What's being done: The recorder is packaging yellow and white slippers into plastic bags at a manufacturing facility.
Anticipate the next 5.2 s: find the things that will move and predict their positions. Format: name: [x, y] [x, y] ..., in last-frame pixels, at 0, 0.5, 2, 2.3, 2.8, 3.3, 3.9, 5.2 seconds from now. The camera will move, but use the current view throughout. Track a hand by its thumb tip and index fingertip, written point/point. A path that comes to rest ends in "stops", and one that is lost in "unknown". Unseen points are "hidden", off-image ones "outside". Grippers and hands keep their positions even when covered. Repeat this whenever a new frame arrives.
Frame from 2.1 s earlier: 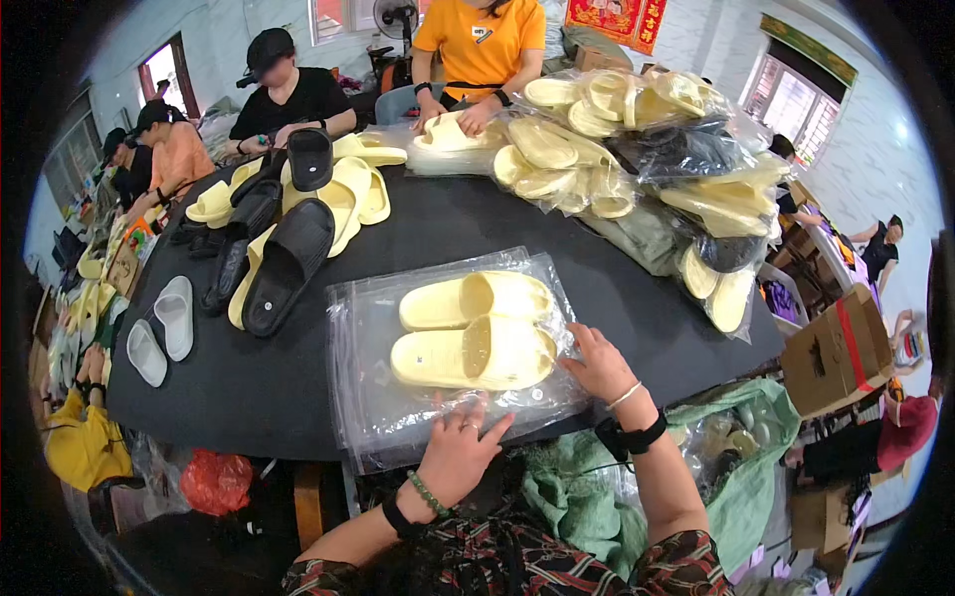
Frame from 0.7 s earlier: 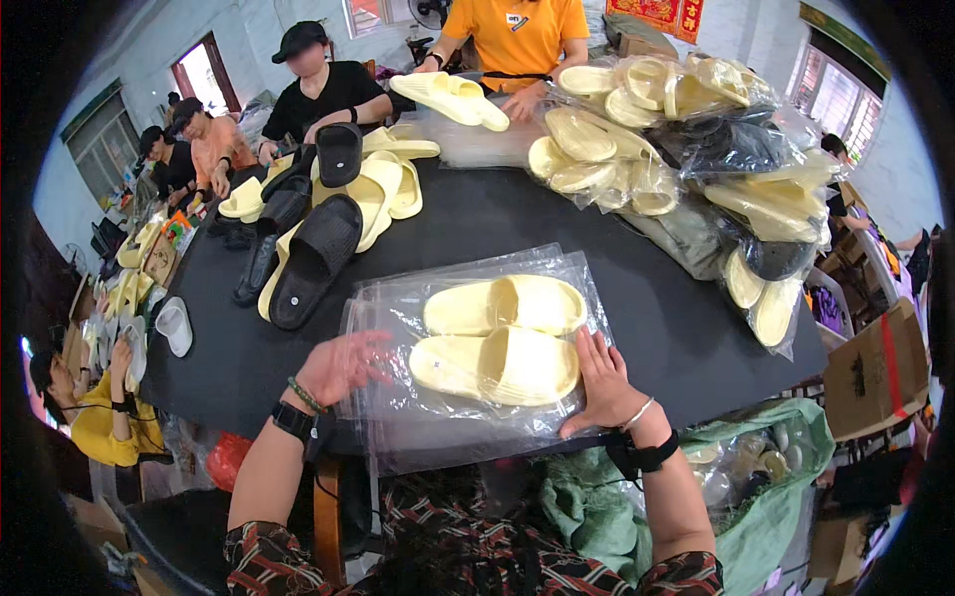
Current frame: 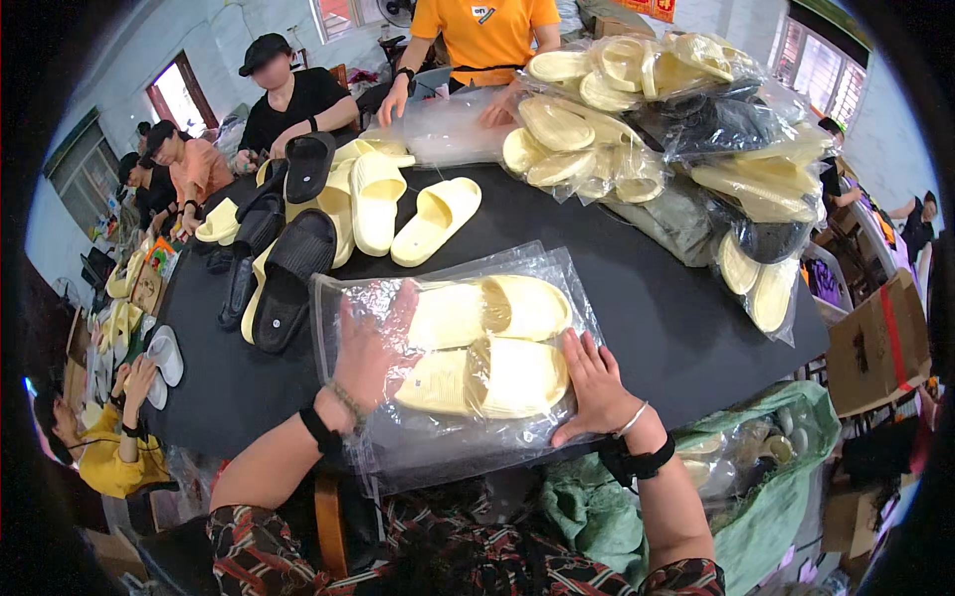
pair of yellow slippers: [485, 346] [497, 352] [493, 367] [432, 361] [375, 360] [191, 310] [193, 342] [193, 342]
clear plastic bag: [448, 350] [481, 363] [471, 361] stops
left hand: [418, 357]/[418, 301] [494, 369]/[506, 331] [486, 371]/[485, 370] [423, 363]/[422, 357] [361, 370]/[359, 368] [159, 321]/[156, 314] [488, 467]/[474, 407] [477, 458]/[477, 414]

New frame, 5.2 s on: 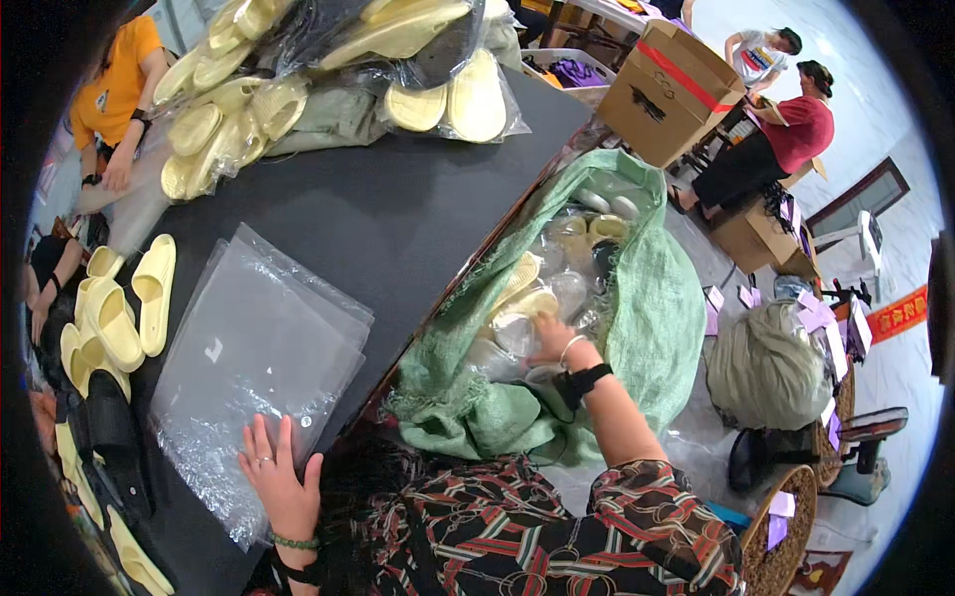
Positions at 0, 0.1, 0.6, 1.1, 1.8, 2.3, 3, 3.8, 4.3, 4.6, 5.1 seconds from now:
pair of white slippers: [507, 343] [507, 343] [507, 343] [527, 347] [314, 198] [193, 364] [248, 365] [236, 376] [241, 378] [243, 384] [237, 379]
clear plastic bag: [515, 343] [515, 343] [515, 343] [537, 346] [305, 162] [176, 398] [243, 390] [235, 399] [247, 396] [244, 401] [228, 402]
right hand: [529, 356]/[533, 316] [526, 366]/[532, 321] [505, 352]/[526, 286] [554, 326]/[554, 313] outside [226, 495]/[165, 468] [309, 310]/[315, 282] [302, 338]/[273, 295] [342, 340]/[339, 298] [341, 353]/[330, 306] [334, 359]/[318, 307]

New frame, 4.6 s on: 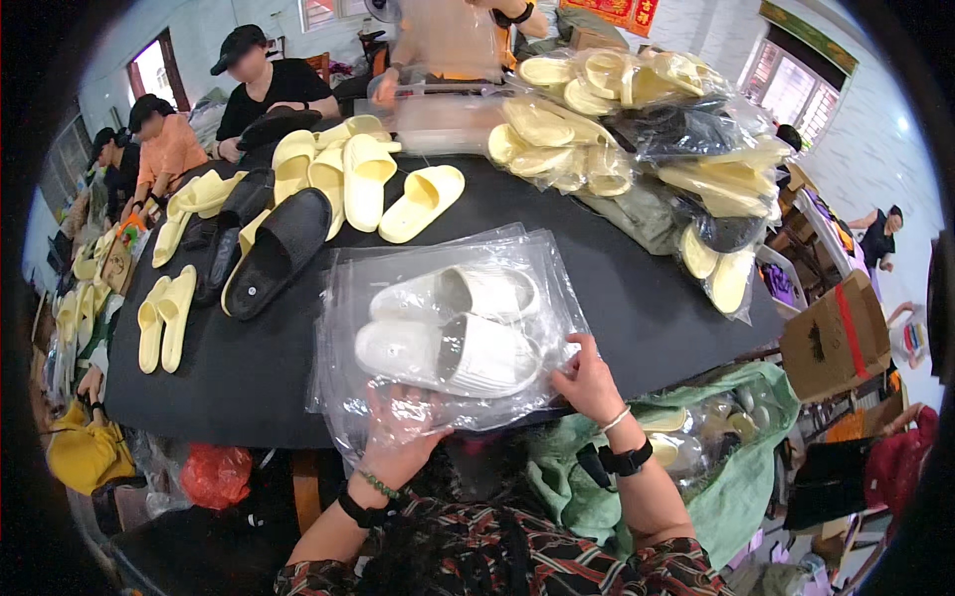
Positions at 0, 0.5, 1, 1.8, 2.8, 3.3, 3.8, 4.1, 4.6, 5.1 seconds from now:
pair of white slippers: [452, 331] [453, 323] [449, 326] [449, 326] [457, 320] [469, 312] [463, 322] [320, 349] [234, 300] [458, 314]
clear plastic bag: [445, 343] [443, 333] [435, 341] [437, 335] [447, 324] [458, 318] [467, 327] [440, 340] [452, 326] [452, 326]
left hand: [442, 427]/[437, 390] [363, 403]/[359, 375] [330, 353]/[323, 341] [289, 342]/[326, 347] [424, 364]/[430, 304] [451, 347]/[466, 309] [441, 327]/[454, 315] [311, 352]/[315, 343] [213, 317]/[217, 299] [457, 317]/[455, 313]
right hand: [553, 377]/[570, 341] [547, 376]/[564, 335] [556, 357]/[528, 261] [552, 386]/[539, 281] [576, 385]/[563, 284] [573, 384]/[566, 284] [564, 389]/[556, 291] [559, 392]/[547, 293] [504, 423]/[518, 345] [519, 438]/[546, 378]

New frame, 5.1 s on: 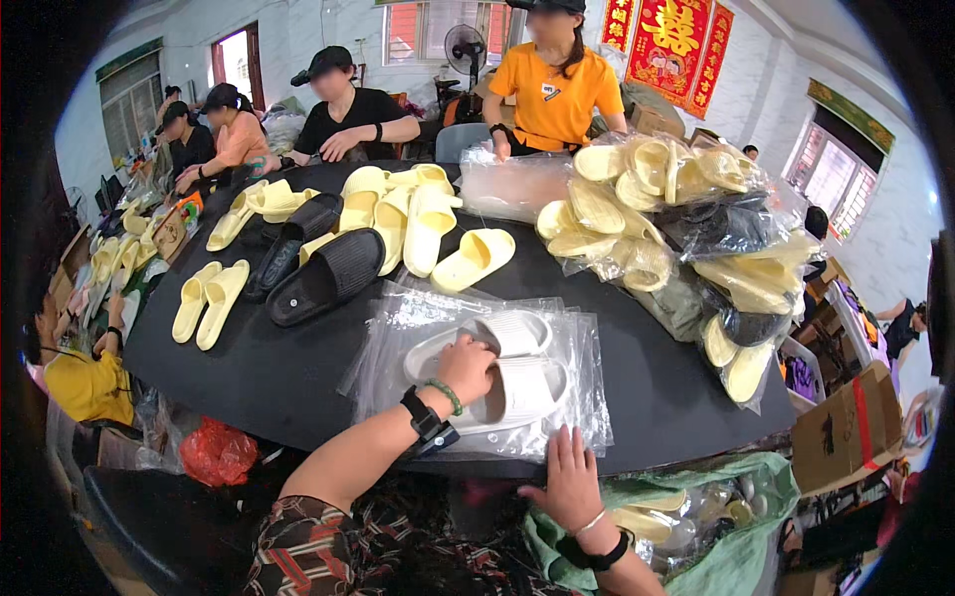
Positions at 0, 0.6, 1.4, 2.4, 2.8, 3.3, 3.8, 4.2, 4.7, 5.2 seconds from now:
pair of white slippers: [489, 370] [484, 370] [402, 352] [286, 315] [196, 286] [219, 293] [219, 293] [219, 293] hidden hidden
left hand: [488, 372]/[486, 368] [486, 373]/[486, 368] [414, 347]/[410, 345] [278, 316]/[283, 308] [233, 279]/[227, 270] [479, 472]/[485, 422] [478, 475]/[486, 428] [509, 480]/[515, 436] [484, 472]/[488, 435] [477, 466]/[482, 428]
right hand: [523, 491]/[559, 441] [543, 470]/[575, 425] [541, 438]/[571, 392] [541, 442]/[566, 398] [539, 442]/[563, 399] [537, 444]/[563, 396] [544, 451]/[568, 400] [541, 455]/[554, 414] [704, 497]/[713, 487] [629, 546]/[642, 550]

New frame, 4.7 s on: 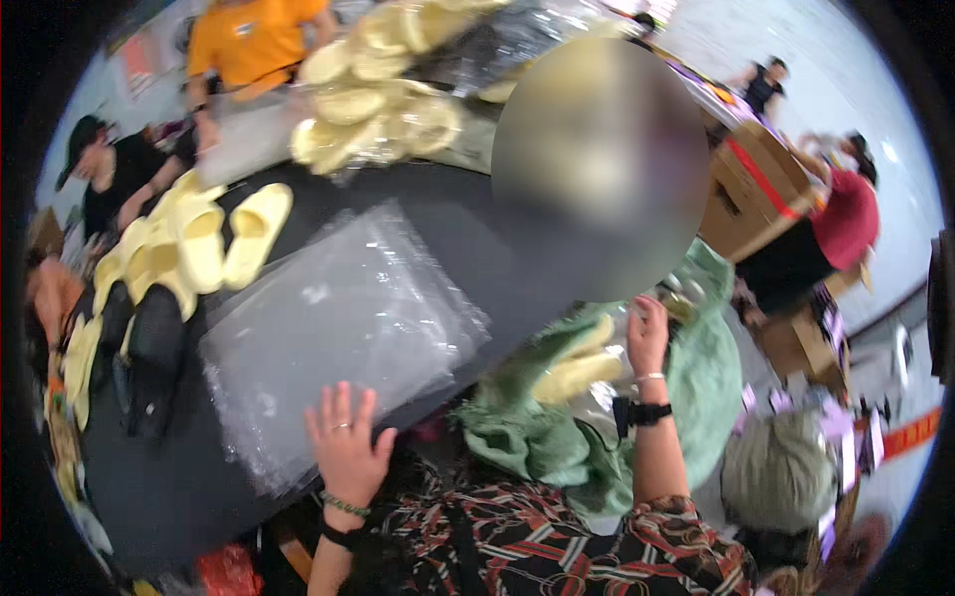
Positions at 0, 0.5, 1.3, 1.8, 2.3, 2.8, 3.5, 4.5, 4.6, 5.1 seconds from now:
pair of white slippers: hidden hidden hidden hidden [623, 356] [647, 338] [504, 162] [342, 326] stops
clear plastic bag: hidden hidden hidden [605, 404] [635, 344] [655, 327] [451, 130] [300, 352] [302, 352] [320, 346]
left hand: [391, 429]/[367, 392] [380, 428]/[357, 390] [403, 426]/[380, 388] [404, 429]/[383, 390] [385, 429]/[368, 389] [387, 427]/[367, 389] [397, 424]/[376, 389] [364, 451]/[353, 439] [259, 435]/[259, 441] [262, 349]/[238, 298]
right hand: [633, 315]/[637, 301] [592, 393]/[608, 387] [602, 417]/[607, 411] [629, 406]/[638, 404] [680, 343]/[683, 338] [698, 316]/[704, 312] [513, 110]/[553, 97] [427, 379]/[425, 287] stops

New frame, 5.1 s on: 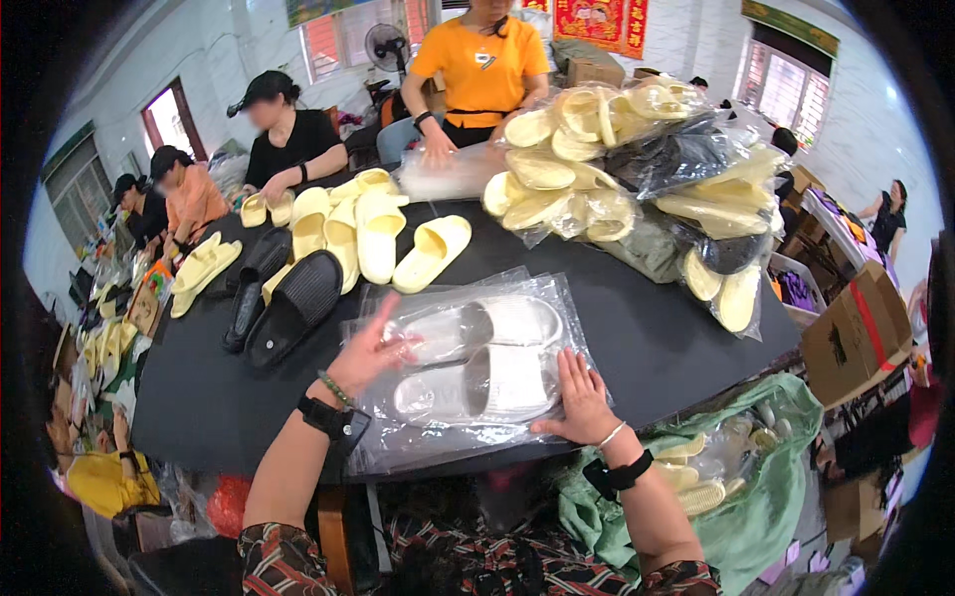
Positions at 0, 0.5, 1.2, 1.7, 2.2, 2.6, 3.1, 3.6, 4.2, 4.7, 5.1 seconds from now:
pair of white slippers: [477, 361] [477, 361] [476, 359] [460, 361] [301, 378] [402, 306] [503, 338] [466, 362] [419, 385] [196, 310] [176, 346]
left hand: [406, 350]/[397, 300] [393, 371]/[395, 366] [449, 375]/[467, 333] [440, 364]/[456, 352] [289, 375]/[291, 367] [383, 318]/[387, 303] [488, 330]/[494, 320] [458, 359]/[462, 341] [424, 380]/[428, 373] [188, 300]/[184, 295] [442, 425]/[424, 378]

